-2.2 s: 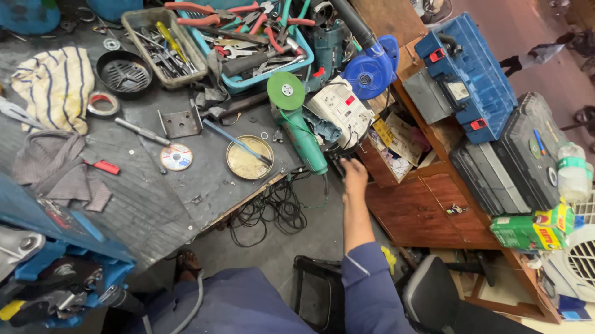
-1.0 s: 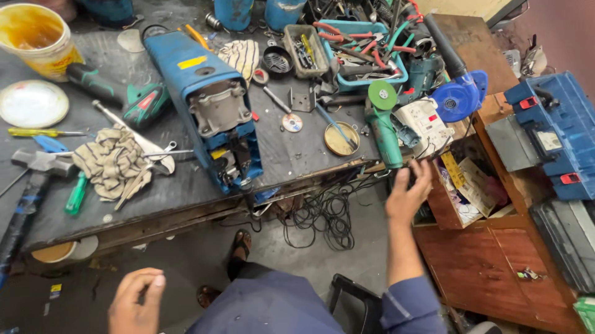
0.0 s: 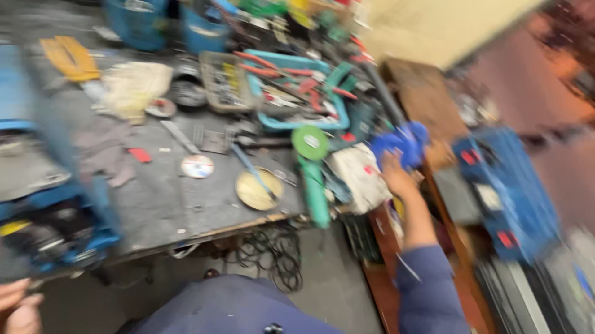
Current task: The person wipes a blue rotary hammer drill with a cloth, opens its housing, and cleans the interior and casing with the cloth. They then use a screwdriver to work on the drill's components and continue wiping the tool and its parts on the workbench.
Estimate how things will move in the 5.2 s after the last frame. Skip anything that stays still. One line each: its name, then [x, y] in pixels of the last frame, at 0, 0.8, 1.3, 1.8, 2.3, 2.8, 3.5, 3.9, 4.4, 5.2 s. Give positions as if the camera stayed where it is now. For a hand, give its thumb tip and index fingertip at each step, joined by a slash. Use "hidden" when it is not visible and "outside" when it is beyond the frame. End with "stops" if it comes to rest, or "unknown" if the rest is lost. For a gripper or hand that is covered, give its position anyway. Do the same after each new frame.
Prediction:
cream cloth with dark stripes: outside outside outside outside [4, 152] outside outside outside outside [103, 271]
left hand: [49, 264]/[41, 268] outside outside outside outside outside outside/[21, 43] outside outside outside/[78, 307]
right hand: [376, 160]/[386, 145] [126, 223]/[151, 180] [76, 244]/[114, 203] [97, 258]/[133, 222] [86, 242]/[117, 210] [37, 192]/[82, 141] [42, 221]/[78, 143] [49, 222]/[86, 146] [82, 229]/[111, 161] [28, 240]/[20, 216]

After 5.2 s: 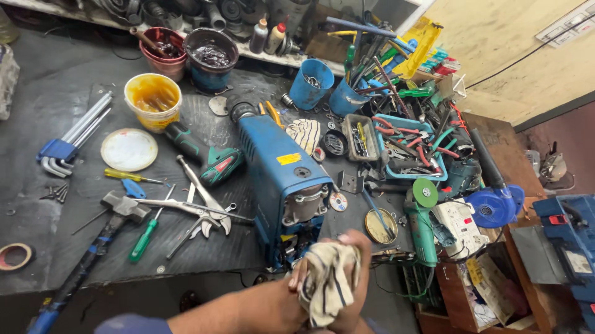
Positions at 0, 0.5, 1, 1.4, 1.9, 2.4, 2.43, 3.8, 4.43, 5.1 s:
cream cloth with dark stripes: [327, 278] [289, 307] [255, 270] [287, 294] [322, 274] [390, 271] [392, 268] outside outside outside
left hand: [322, 322]/[327, 301] outside/[285, 313] [249, 286]/[262, 264] [265, 319]/[288, 298] [344, 317]/[351, 285] [396, 296]/[402, 266] [397, 296]/[403, 265] outside outside outside
right hand: [348, 254]/[334, 238] [283, 317]/[286, 282] [255, 332]/[272, 248] outside/[354, 278] outside/[365, 308] [426, 250]/[402, 262] [424, 243]/[403, 258] [205, 326]/outside outside outside

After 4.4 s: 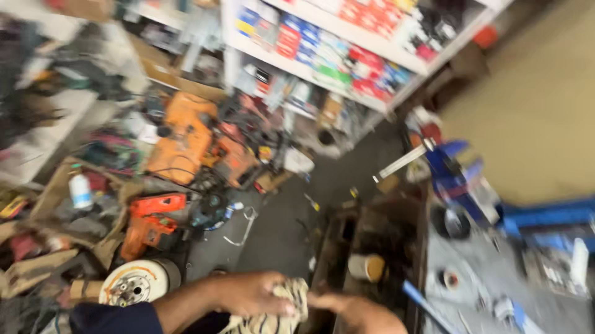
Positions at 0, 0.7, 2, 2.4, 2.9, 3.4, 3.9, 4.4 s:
cream cloth with dark stripes: [276, 311] [237, 219] outside outside outside hidden hidden hidden
left hand: [288, 310]/[292, 308] [219, 224]/[240, 209] outside outside outside outside outside outside
right hand: outside/[301, 284] [256, 199]/[248, 158] outside/[337, 322] outside outside outside outside outside

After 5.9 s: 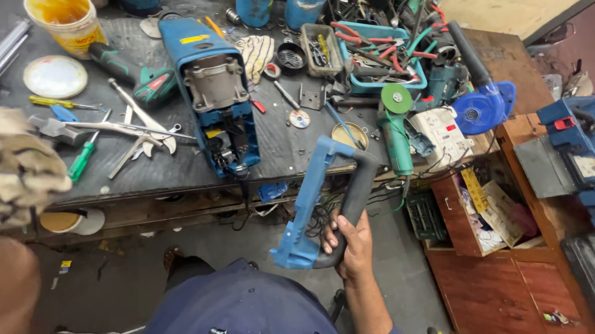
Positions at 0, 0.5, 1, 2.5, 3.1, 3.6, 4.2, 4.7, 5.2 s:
cream cloth with dark stripes: hidden [104, 149] [75, 123] [75, 123] [75, 123] [75, 123] [100, 131] [37, 128] [147, 188]
blue drill handle cover with grey grip: [324, 204] [317, 189] [253, 146] [219, 106] [218, 108] [249, 133] [220, 110] stops
right hand: [342, 218]/[345, 206] [323, 216]/[340, 202] [258, 192]/[285, 165] [322, 127]/[352, 133] [228, 144]/[284, 99] [268, 188]/[292, 145] [182, 95]/[284, 37] [287, 184]/[413, 52] [150, 224]/[157, 184]

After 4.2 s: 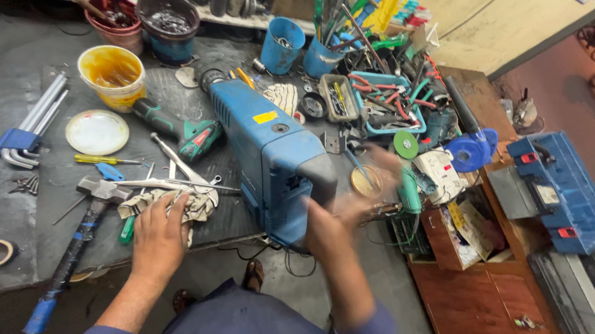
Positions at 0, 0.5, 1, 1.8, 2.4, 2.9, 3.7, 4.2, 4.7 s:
cream cloth with dark stripes: [177, 204] [132, 211] [216, 252] [236, 237] [187, 206] [170, 205] [170, 205] [210, 214] [211, 263]
small dark screws: [25, 185] [25, 185] [25, 185] [25, 185] [25, 185] [25, 184] [79, 243] [112, 278] [174, 293]
left hand: [190, 222]/[186, 188] [115, 212]/[114, 193] [199, 232]/[230, 236] [248, 304]/[236, 274] [197, 214]/[191, 198] [24, 176]/[9, 173] outside [101, 268]/[118, 250] [167, 285]/[183, 273]
right hand: [298, 199]/[386, 158] [432, 302]/[517, 212] [246, 299]/[261, 267] [281, 225]/[238, 225] [249, 316]/[219, 266] [235, 305]/[229, 276] [171, 274]/[168, 254] [226, 210]/[232, 198] [210, 252]/[205, 245]

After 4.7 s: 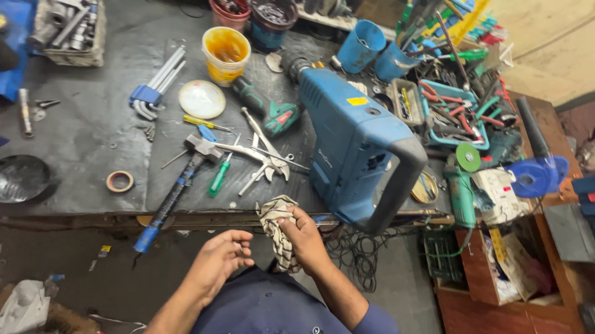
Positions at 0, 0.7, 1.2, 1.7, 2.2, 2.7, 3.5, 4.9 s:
cream cloth with dark stripes: [279, 230] [266, 193] [237, 168] [234, 176] [216, 169] [221, 183] [220, 177] [220, 177]
small dark screws: [242, 250] [234, 215] [229, 189] [192, 197] hidden hidden [234, 221] [291, 244]
left hand: [244, 239]/[256, 233] [227, 228]/[237, 223] [209, 192]/[215, 180] [206, 193]/[214, 181] [168, 191]/[180, 197] [170, 230]/[147, 218] [242, 216]/[254, 212] [294, 229]/[298, 228]
right hand: [279, 220]/[274, 214] [277, 195]/[292, 180] [248, 188]/[247, 181] [246, 122]/[250, 108] [208, 168]/[213, 150] [194, 193]/[198, 171] [297, 221]/[299, 210] [359, 135]/[360, 133]

